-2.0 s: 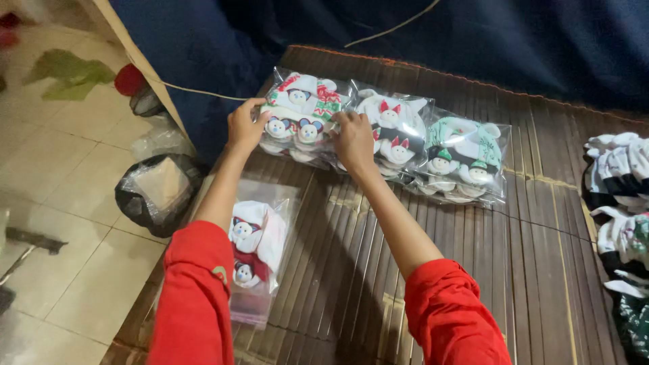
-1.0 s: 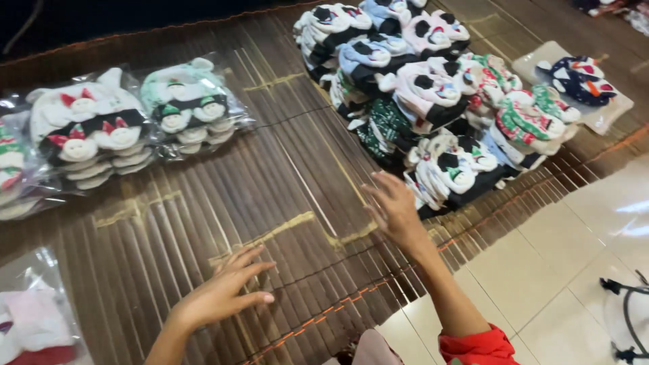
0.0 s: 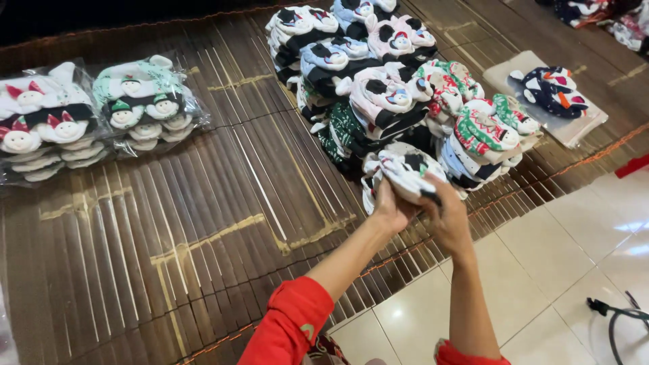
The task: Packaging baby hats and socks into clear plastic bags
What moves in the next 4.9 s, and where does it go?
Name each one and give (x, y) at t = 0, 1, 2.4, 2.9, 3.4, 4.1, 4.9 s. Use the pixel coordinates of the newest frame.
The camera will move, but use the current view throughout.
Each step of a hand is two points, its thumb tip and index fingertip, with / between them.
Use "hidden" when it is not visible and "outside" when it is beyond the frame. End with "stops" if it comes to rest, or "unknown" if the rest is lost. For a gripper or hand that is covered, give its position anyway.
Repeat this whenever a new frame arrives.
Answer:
white baby hat with ears and black brim: (411, 174) (252, 234) (236, 235) (228, 236) (223, 239) (221, 241) (210, 240)
white baby sock with green-hatted face: (355, 198) (237, 256) (213, 256) (211, 255) (253, 238) (260, 243) (228, 283)
white baby sock with green-hatted face: (423, 167) (265, 223) (290, 205) (292, 215) stops
left hand: (388, 165)/(415, 170) (226, 239)/(200, 213) (231, 277)/(231, 257) (232, 267)/(207, 239) (242, 277)/(231, 277) (237, 264)/(232, 271) (219, 266)/(223, 265)
right hand: (418, 201)/(421, 179) (267, 272)/(257, 245) (308, 221)/(298, 214) (238, 261)/(221, 247) (273, 244)/(277, 226) (293, 255)/(285, 246) (240, 284)/(230, 271)

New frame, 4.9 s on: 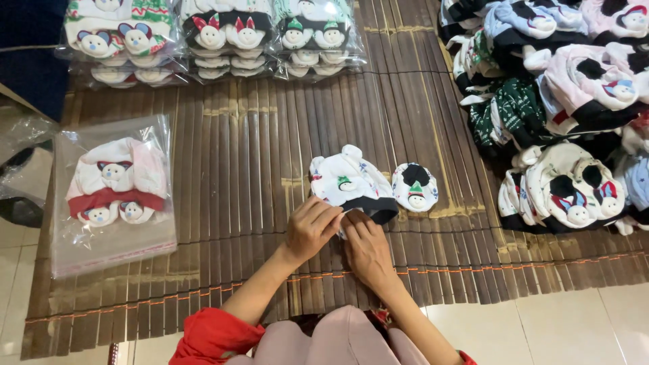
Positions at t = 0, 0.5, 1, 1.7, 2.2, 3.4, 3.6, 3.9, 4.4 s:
white baby sock with green-hatted face: (415, 188) (415, 188) (415, 188) (415, 185) (427, 186) (378, 212) (368, 217) stops
left hand: (342, 211)/(344, 212) (340, 215)/(339, 216) (337, 221)/(338, 219) (350, 221)/(351, 212) (367, 206)/(365, 204) (359, 213)/(363, 195) (359, 219)/(356, 199) (350, 233)/(352, 207) (331, 219)/(331, 221)
right hand: (345, 234)/(339, 219) (348, 238)/(343, 224) (370, 228)/(366, 223) (416, 221)/(421, 204) (436, 195)/(440, 189) (375, 218)/(370, 209) (377, 223)/(369, 210) (380, 227)/(373, 221) (376, 224)/(372, 219)

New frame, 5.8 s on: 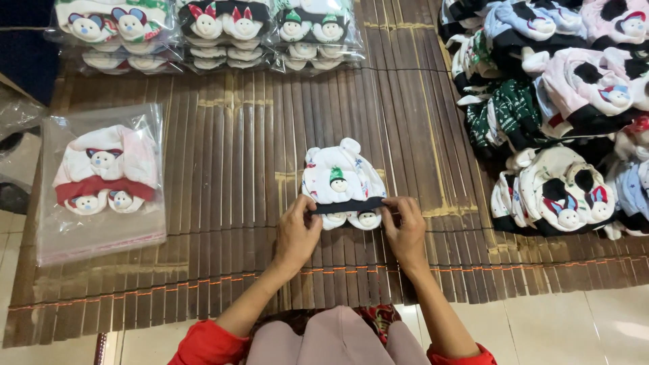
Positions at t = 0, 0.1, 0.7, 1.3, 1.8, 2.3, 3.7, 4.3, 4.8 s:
white baby sock with green-hatted face: (332, 218) (333, 216) (327, 230) (328, 230) (331, 233) (324, 232) (320, 232) hidden hidden
white baby sock with green-hatted face: (365, 218) (364, 218) (364, 227) (360, 225) hidden hidden (356, 225) stops
left hand: (317, 216)/(314, 210) (318, 212)/(314, 211) (307, 237)/(315, 221) (330, 237)/(331, 234) (334, 230)/(330, 223) (328, 237)/(325, 206) (315, 221)/(321, 219) (346, 207)/(348, 213) (351, 211)/(349, 211)
right hand: (384, 207)/(383, 204) (382, 208)/(382, 205) (385, 226)/(378, 215) (369, 225)/(367, 222) (341, 228)/(342, 227) (325, 229)/(334, 219) (367, 224)/(366, 222) (361, 228)/(361, 225) (350, 227)/(365, 221)

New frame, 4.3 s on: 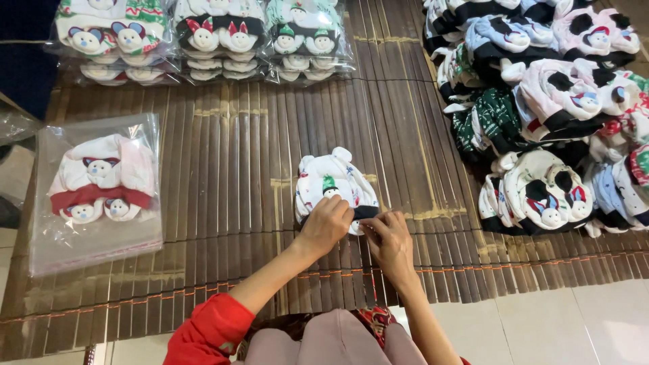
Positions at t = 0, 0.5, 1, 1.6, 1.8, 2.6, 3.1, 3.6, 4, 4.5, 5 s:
clear plastic bag: hidden hidden hidden hidden hidden hidden hidden (122, 224) (131, 219) (205, 198) (251, 196)
left hand: (347, 207)/(349, 212) (352, 210)/(350, 210) (348, 215)/(355, 215) (339, 220)/(342, 217) (330, 230)/(333, 223) (139, 249)/(130, 245) (134, 211)/(121, 187) (106, 217)/(84, 197) (105, 217)/(85, 199) (109, 213)/(92, 194) (202, 228)/(211, 199)
right hand: (361, 227)/(362, 224) (351, 226)/(365, 220) (358, 226)/(366, 225) (362, 212)/(360, 211) (360, 214)/(356, 210) (343, 227)/(338, 220) (184, 247)/(178, 246) (145, 216)/(148, 219) (159, 212)/(166, 213) (250, 203)/(246, 205) (341, 192)/(321, 189)

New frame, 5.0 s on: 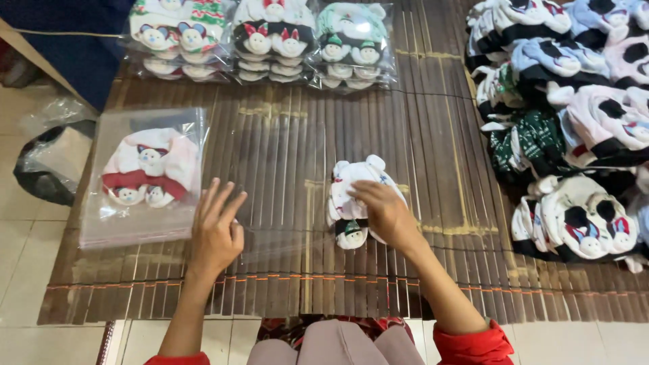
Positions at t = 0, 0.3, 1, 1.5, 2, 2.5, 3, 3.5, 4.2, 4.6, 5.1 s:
white baby hat with ears and black brim: (363, 195) (367, 198) (401, 205) (404, 204) (400, 202) (401, 201) (429, 204) (434, 204) (352, 243) (357, 258) (366, 245)
white baby sock with green-hatted face: (351, 236) (354, 237) (389, 242) (392, 245) hidden hidden hidden hidden hidden hidden hidden
white baby sock with green-hatted face: (379, 235) (392, 233) (426, 240) (427, 244) hidden hidden hidden hidden hidden hidden hidden
clear plastic bag: (282, 193) (282, 193) (282, 193) (282, 193) (282, 193) (286, 203) (340, 186) (342, 187) (327, 188) stops
left hand: (233, 221)/(244, 194) (315, 226)/(321, 208) (365, 239)/(357, 211) (394, 228)/(369, 184) (392, 221)/(383, 190) (271, 256)/(264, 237) (327, 241)/(319, 230) (324, 233)/(320, 231) (310, 238)/(322, 227) (325, 235)/(329, 215) (323, 247)/(337, 217)
right hand: (370, 200)/(351, 195) (395, 204)/(407, 203) (433, 212)/(441, 210) (416, 221)/(434, 222) (391, 235)/(419, 202) (402, 229)/(419, 205) (430, 220)/(447, 206) (435, 227)/(453, 209) (380, 282)/(375, 245) (387, 291)/(378, 258) (393, 276)/(390, 245)

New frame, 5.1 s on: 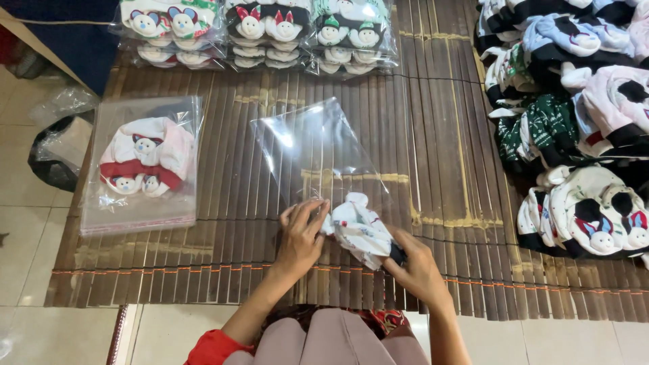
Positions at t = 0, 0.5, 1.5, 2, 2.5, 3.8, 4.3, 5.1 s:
white baby hat with ears and black brim: (359, 229) (365, 213) (340, 199) (351, 204) (349, 207) (346, 206) (342, 186) (333, 165)
white baby sock with green-hatted face: hidden hidden hidden (347, 250) (339, 246) (334, 246) (321, 223) (317, 199)
clear plastic bag: (322, 172) (333, 176) (329, 192) (337, 194) (338, 195) (336, 194) stops
left hand: (318, 231)/(330, 202) (338, 243)/(354, 211) (327, 246)/(351, 212) (327, 255)/(352, 223) (354, 280)/(360, 270) (380, 313)/(376, 274) stops
right hand: (386, 260)/(383, 228) (378, 250)/(384, 216) (339, 244)/(358, 197) (360, 258)/(355, 238) (363, 256)/(356, 228) (330, 252)/(332, 213) (313, 222)/(319, 184) (326, 221)/(337, 181)

